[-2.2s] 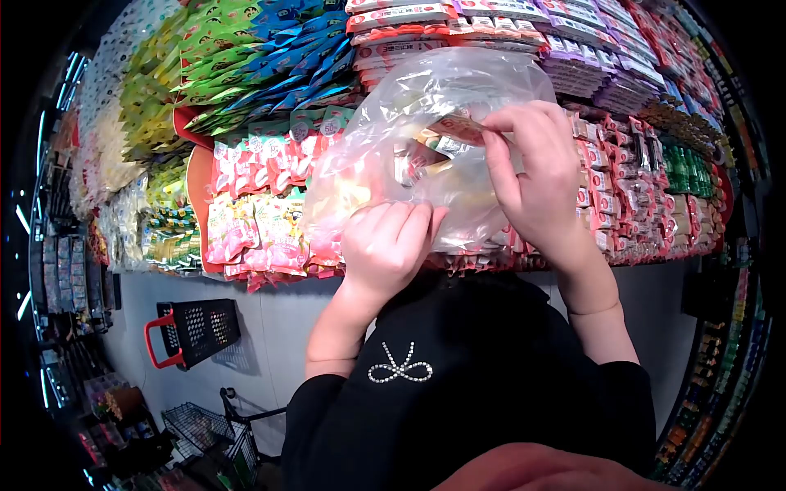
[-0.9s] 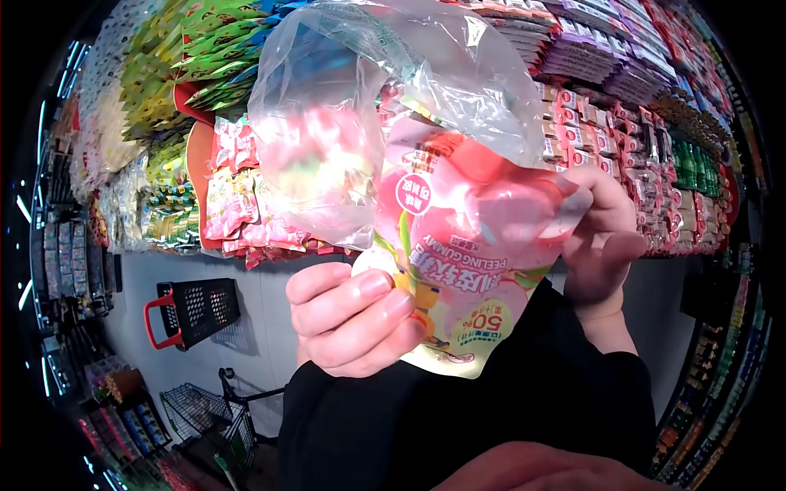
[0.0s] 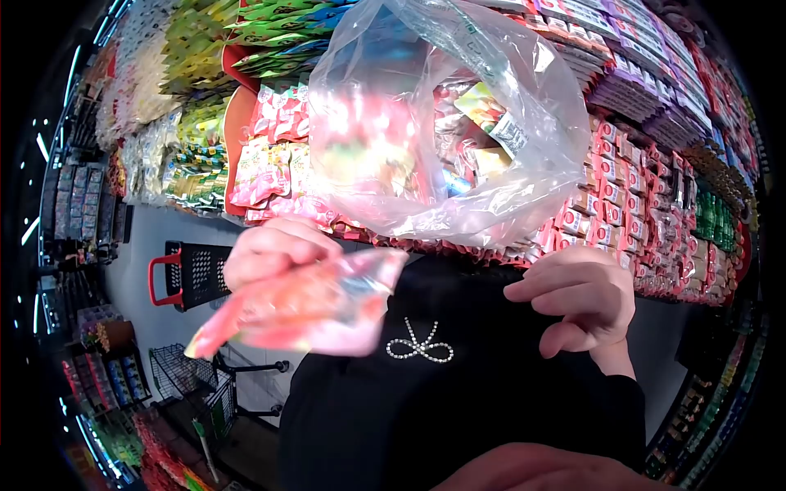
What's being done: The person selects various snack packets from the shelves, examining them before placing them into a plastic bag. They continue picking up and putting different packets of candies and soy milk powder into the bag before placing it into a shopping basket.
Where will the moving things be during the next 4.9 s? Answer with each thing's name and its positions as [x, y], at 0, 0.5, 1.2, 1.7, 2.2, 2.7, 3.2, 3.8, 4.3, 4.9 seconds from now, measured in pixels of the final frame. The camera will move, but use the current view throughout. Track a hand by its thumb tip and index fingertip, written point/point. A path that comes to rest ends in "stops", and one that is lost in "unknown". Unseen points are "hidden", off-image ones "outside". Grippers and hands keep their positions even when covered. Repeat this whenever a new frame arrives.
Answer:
clear plastic bag: [448, 123] [448, 123] [448, 123] [448, 123] [481, 129] [472, 151] [461, 147] [449, 180] [444, 171] [444, 171]
pink peeling gummy pouch: [307, 307] [251, 114] [295, 118] [301, 114] [306, 111] [312, 107] stops
green beans and dried fruit pouch: [494, 117] [494, 117] [494, 117] [494, 117] [501, 133] [510, 155] [520, 183] [472, 55] [569, 246] [552, 206]
left hand: [271, 304]/[277, 260] [238, 115]/[239, 123] [307, 88]/[295, 93] [435, 125]/[458, 104] [476, 111]/[483, 101] [479, 168]/[501, 152] [464, 196]/[486, 172] [352, 36]/[358, 29] [500, 202]/[520, 194] [488, 229]/[520, 170]
right hand: [525, 361]/[534, 308] [534, 311]/[542, 295] [532, 295]/[535, 281] [488, 236]/[507, 173] [534, 243]/[564, 233] [529, 232]/[572, 209] [523, 206]/[550, 149] [523, 228]/[551, 169] [555, 290]/[587, 216] [597, 297]/[632, 217]

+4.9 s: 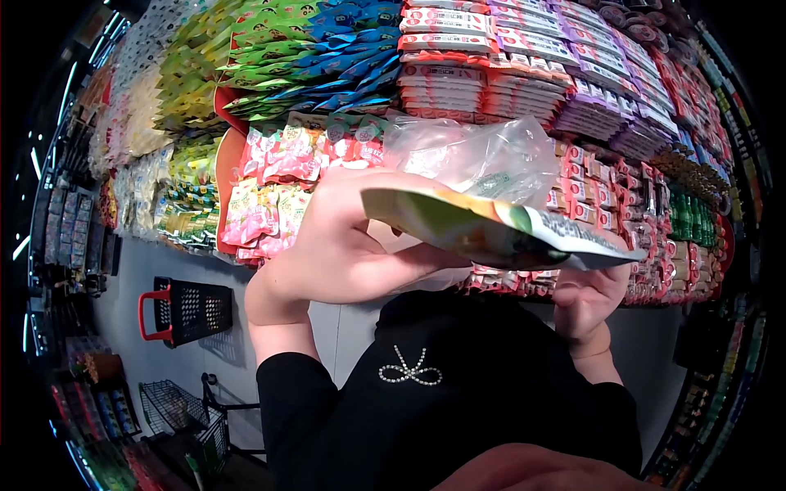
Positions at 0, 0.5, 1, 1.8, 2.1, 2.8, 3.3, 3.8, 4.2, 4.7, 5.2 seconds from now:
clear plastic bag: [473, 166] [473, 166] [473, 166] [473, 166] [473, 166] [473, 166] [473, 166] [473, 166] [473, 166] [432, 191] [460, 207]
green beans and dried fruit pouch: [504, 231] [296, 77] [309, 83] [440, 162] [498, 221] [193, 128] [183, 95] [207, 88] [206, 95] hidden hidden
left hand: [452, 256]/[472, 204] [276, 92]/[271, 76] [291, 88]/[296, 77] [410, 199]/[408, 150] [455, 256]/[462, 207] [189, 141]/[167, 132] [175, 102]/[173, 90] [199, 90]/[203, 78] [199, 109]/[203, 89] [399, 250]/[421, 224] [401, 210]/[387, 174]
right hand: [558, 305]/[585, 231] [503, 254]/[514, 212] [495, 260]/[501, 224] [528, 254]/[553, 183] [516, 287]/[542, 229] [510, 286]/[528, 236] [511, 274]/[525, 246] [499, 265]/[508, 239] [498, 273]/[506, 249] [451, 255]/[453, 207] [551, 279]/[549, 267]

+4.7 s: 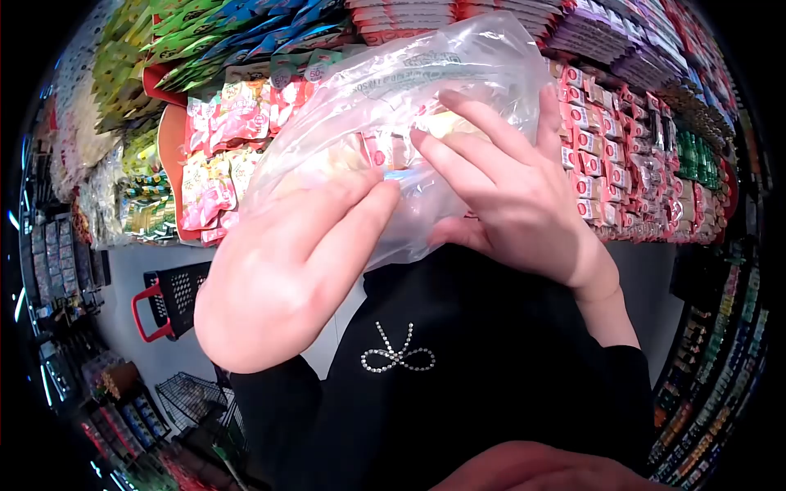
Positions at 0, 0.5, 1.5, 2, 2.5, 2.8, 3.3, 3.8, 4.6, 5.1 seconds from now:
clear plastic bag: [399, 129] [424, 153] [432, 115] [464, 126] [415, 142] [407, 137] [406, 144] [439, 150] [452, 112] [470, 121]
small blue-wrapped snack: [399, 176] [408, 177] [426, 179] [628, 270] [718, 105] [701, 88] hidden hidden hidden hidden
clear packet of yellow powder: [448, 126] [448, 126] [448, 126] [448, 126] [448, 126] [448, 126] [448, 126] [465, 153] [514, 252] [510, 307]
left hand: [361, 222]/[388, 180] [362, 159]/[333, 115] [403, 180]/[414, 158] [470, 233]/[455, 201] [249, 203]/[231, 203] [262, 183]/[244, 190] [307, 169]/[294, 163] [385, 218]/[389, 163] [461, 278]/[430, 163] [458, 283]/[487, 251]
right hand: [438, 211]/[434, 146] [566, 230]/[564, 216] [504, 282]/[510, 208] [627, 274]/[670, 247] [714, 107]/[725, 118] [702, 91]/[709, 91] unknown

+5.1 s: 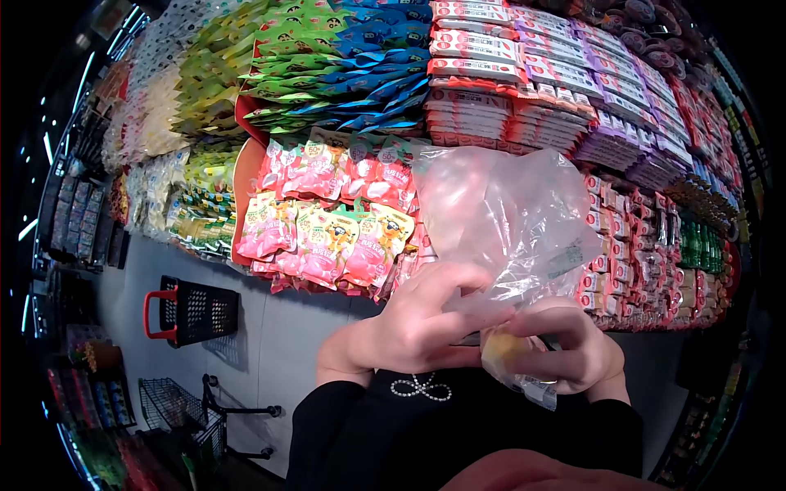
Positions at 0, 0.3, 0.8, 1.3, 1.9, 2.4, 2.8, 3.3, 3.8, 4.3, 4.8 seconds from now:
clear plastic bag: [506, 227] [501, 225] [490, 238] [493, 286] [509, 266] [513, 245] [512, 242] [508, 245] [515, 255] [484, 252] [463, 263]
clear packet of yellow powder: [516, 362] [514, 337] [475, 367] [408, 346] [243, 386] [152, 276] [148, 204] [139, 139] [168, 121] [161, 127] hidden
left hand: [481, 339]/[505, 315] [467, 324]/[488, 321] [442, 372]/[442, 350] [379, 365]/[370, 331] [238, 408]/[224, 356] [142, 293]/[146, 285] [134, 198]/[141, 197] [137, 145]/[132, 147] [169, 122]/[165, 121] [155, 139]/[146, 122] [289, 372]/[271, 315]
right hand: [514, 379]/[506, 366] [538, 370]/[618, 289] [589, 241]/[597, 224] [619, 192]/[615, 187] [664, 201]/[653, 194] [644, 250]/[648, 217] [629, 261]/[642, 236] [609, 273]/[635, 249] [603, 295]/[633, 272] [577, 286]/[627, 260] [506, 290]/[588, 248]

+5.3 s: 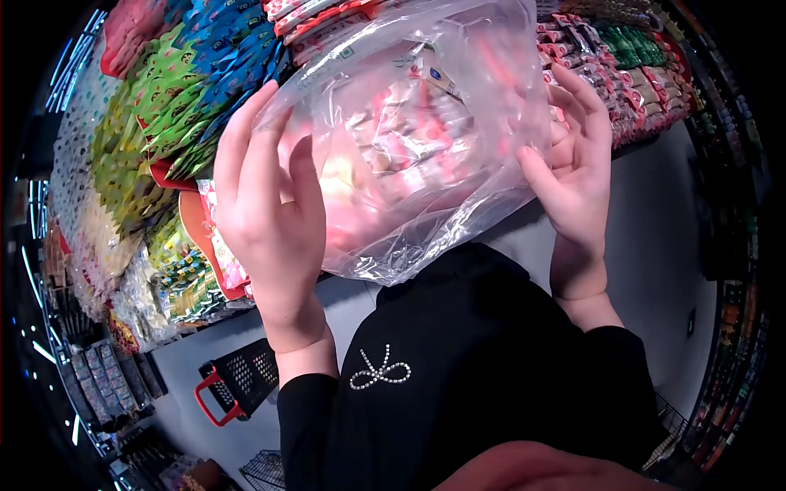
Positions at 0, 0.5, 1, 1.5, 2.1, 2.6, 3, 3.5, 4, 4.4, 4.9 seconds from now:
clear plastic bag: [411, 135] [469, 129] [455, 111] [429, 108] [445, 116] [385, 131] [406, 185] [339, 244] [246, 396] [271, 424] [246, 445]
small green and gold snack packet: [440, 76] [440, 76] [434, 66] [428, 55] [442, 168] [456, 164] [327, 110] [264, 164] [214, 421] outside outside
soy milk powder packet with blue logo: hidden [438, 89] [438, 89] [438, 89] [425, 114] [417, 130] [412, 139] [471, 129] [590, 122] [311, 274] [174, 378]
left hand: [289, 142]/[287, 106] [333, 76]/[346, 12] [383, 93]/[427, 41] [343, 86]/[318, 39] [397, 179]/[402, 156] [403, 193]/[405, 160] [314, 152]/[284, 124] [267, 208]/[223, 187] [208, 450]/[191, 425] outside outside/[236, 490]
right hand: [525, 148]/[559, 68] [623, 155]/[688, 99] [457, 56]/[455, 48] [443, 67]/[443, 42] [453, 85]/[459, 76] [434, 67]/[433, 63] [462, 143]/[443, 128] [408, 249]/[400, 235] [573, 196]/[598, 74] [331, 310]/[306, 259] [172, 384]/[167, 375]

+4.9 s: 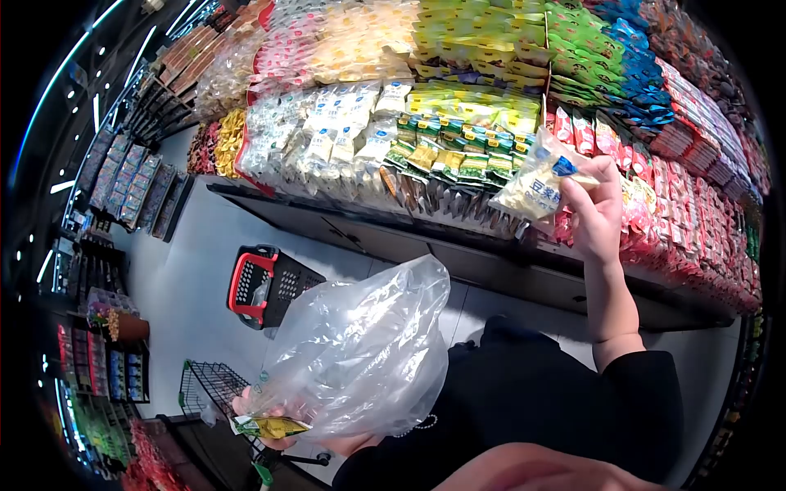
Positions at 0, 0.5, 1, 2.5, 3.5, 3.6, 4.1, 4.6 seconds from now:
clear plastic bag: [356, 356] [295, 290] [262, 214] [242, 178] [268, 150] [270, 151] [268, 160] [267, 160]
small green and gold snack packet: [270, 427] [232, 347] [205, 251] [186, 197] [242, 176] [246, 171] [390, 124] [378, 135]
soy milk powder packet with blue logo: [540, 182] [406, 28] [385, 34] [358, 109] stops
left hand: [254, 424]/[259, 407] [226, 345]/[224, 337] [198, 249]/[202, 242] [187, 196]/[194, 189] [244, 189]/[247, 174] [249, 190]/[250, 173] [250, 180]/[246, 171] [235, 168]/[231, 164]
right hand: [569, 182]/[581, 169] [429, 24]/[439, 21] [400, 29]/[402, 23] [379, 109]/[378, 99] [248, 183]/[248, 166] [253, 178]/[252, 163] [390, 129]/[391, 116] [374, 148]/[381, 129]

